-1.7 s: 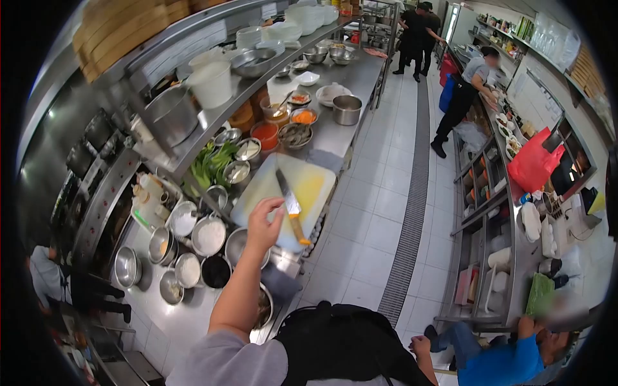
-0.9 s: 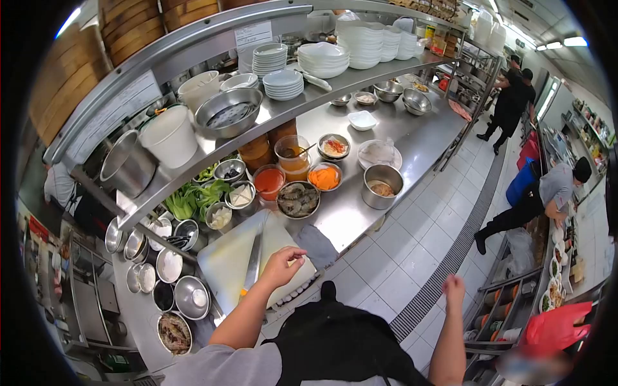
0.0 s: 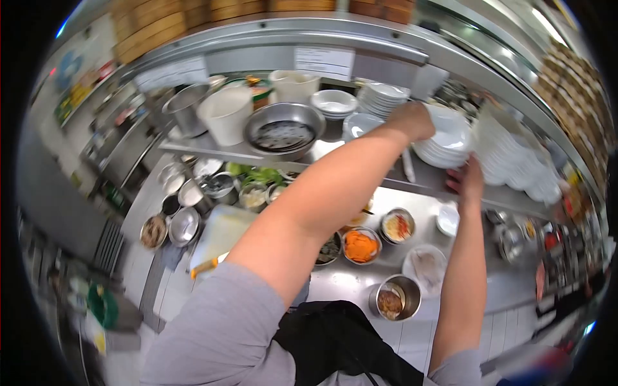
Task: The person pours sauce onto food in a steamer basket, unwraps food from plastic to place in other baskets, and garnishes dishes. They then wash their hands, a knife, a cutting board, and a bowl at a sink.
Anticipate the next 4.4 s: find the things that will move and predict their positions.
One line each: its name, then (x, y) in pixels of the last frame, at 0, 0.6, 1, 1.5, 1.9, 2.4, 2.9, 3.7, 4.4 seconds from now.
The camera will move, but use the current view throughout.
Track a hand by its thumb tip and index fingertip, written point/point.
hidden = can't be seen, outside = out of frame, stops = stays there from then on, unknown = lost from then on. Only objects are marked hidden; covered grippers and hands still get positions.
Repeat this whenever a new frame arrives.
white square dish: (445, 127) (431, 155) (160, 205) (140, 207) (146, 184) (172, 155) stops
knife with yellow handle: (210, 264) (210, 264) (210, 264) (210, 264) (210, 264) (210, 264) (210, 264) (224, 259) (186, 273)
grey cloth: (302, 292) (302, 292) (302, 292) (302, 292) (302, 292) (302, 292) (299, 284) (286, 291) (213, 241)
left hand: (421, 124)/(417, 119) (386, 155)/(383, 134) (146, 217)/(145, 205) (139, 216)/(141, 217) (146, 191)/(148, 192) (159, 171)/(161, 173) (150, 181)/(149, 183) (202, 286)/(201, 273) (175, 303)/(176, 294)
right hand: (472, 150)/(464, 154) (473, 163)/(471, 155) (419, 236)/(423, 227) (286, 290)/(291, 284) (290, 308)/(300, 301) (289, 304)/(299, 299) (299, 295)/(301, 296) (295, 289)/(295, 282) (227, 229)/(227, 228)

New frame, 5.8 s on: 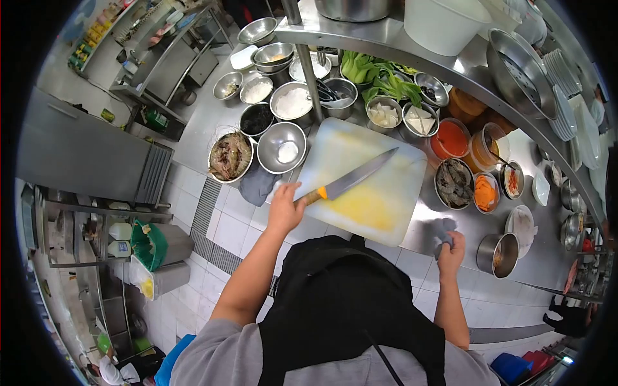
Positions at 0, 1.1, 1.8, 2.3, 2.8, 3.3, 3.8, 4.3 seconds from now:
knife with yellow handle: (344, 182) (323, 173) hidden hidden hidden hidden hidden hidden
grey cloth: (443, 234) (392, 214) hidden hidden hidden hidden hidden hidden
small steel bowl: (228, 86) (228, 86) (231, 85) (161, 123) (128, 114) (153, 77) (145, 62) (149, 46)
raw prawn: (230, 90) (230, 90) (230, 90) (160, 124) (127, 116) (157, 81) (148, 65) (152, 42)
left hand: (303, 197)/(299, 181) (253, 177)/(255, 163) (139, 227)/(139, 223) (129, 149)/(131, 146) (121, 122)/(121, 122) (145, 81)/(145, 81) (141, 67)/(139, 69) (145, 51)/(144, 53)
right hand: (443, 242)/(445, 232) (313, 189)/(313, 177) (230, 89)/(246, 91) (162, 125)/(166, 121) (127, 120)/(126, 110) (157, 81)/(157, 76) (149, 64)/(148, 62) (149, 37)/(150, 35)

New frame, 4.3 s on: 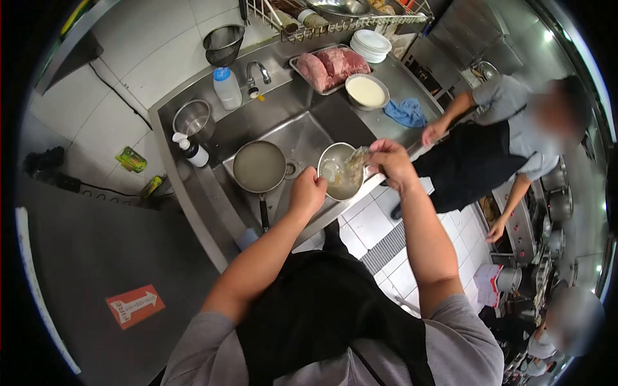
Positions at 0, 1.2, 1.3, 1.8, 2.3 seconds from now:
small steel bowl: (341, 171) (302, 116) (299, 116) (276, 111) (258, 122)
raw prawn: (355, 162) (375, 88) stops
blue sponge: (247, 238) hidden hidden hidden (240, 172)
left hand: (322, 174)/(314, 179) (287, 131)/(287, 134) (281, 120)/(275, 121) (248, 125)/(246, 122) (245, 178)/(231, 164)
right hand: (369, 155)/(373, 146) (312, 122)/(313, 121) (309, 123)/(311, 118) (289, 115)/(288, 113) (272, 120)/(269, 119)

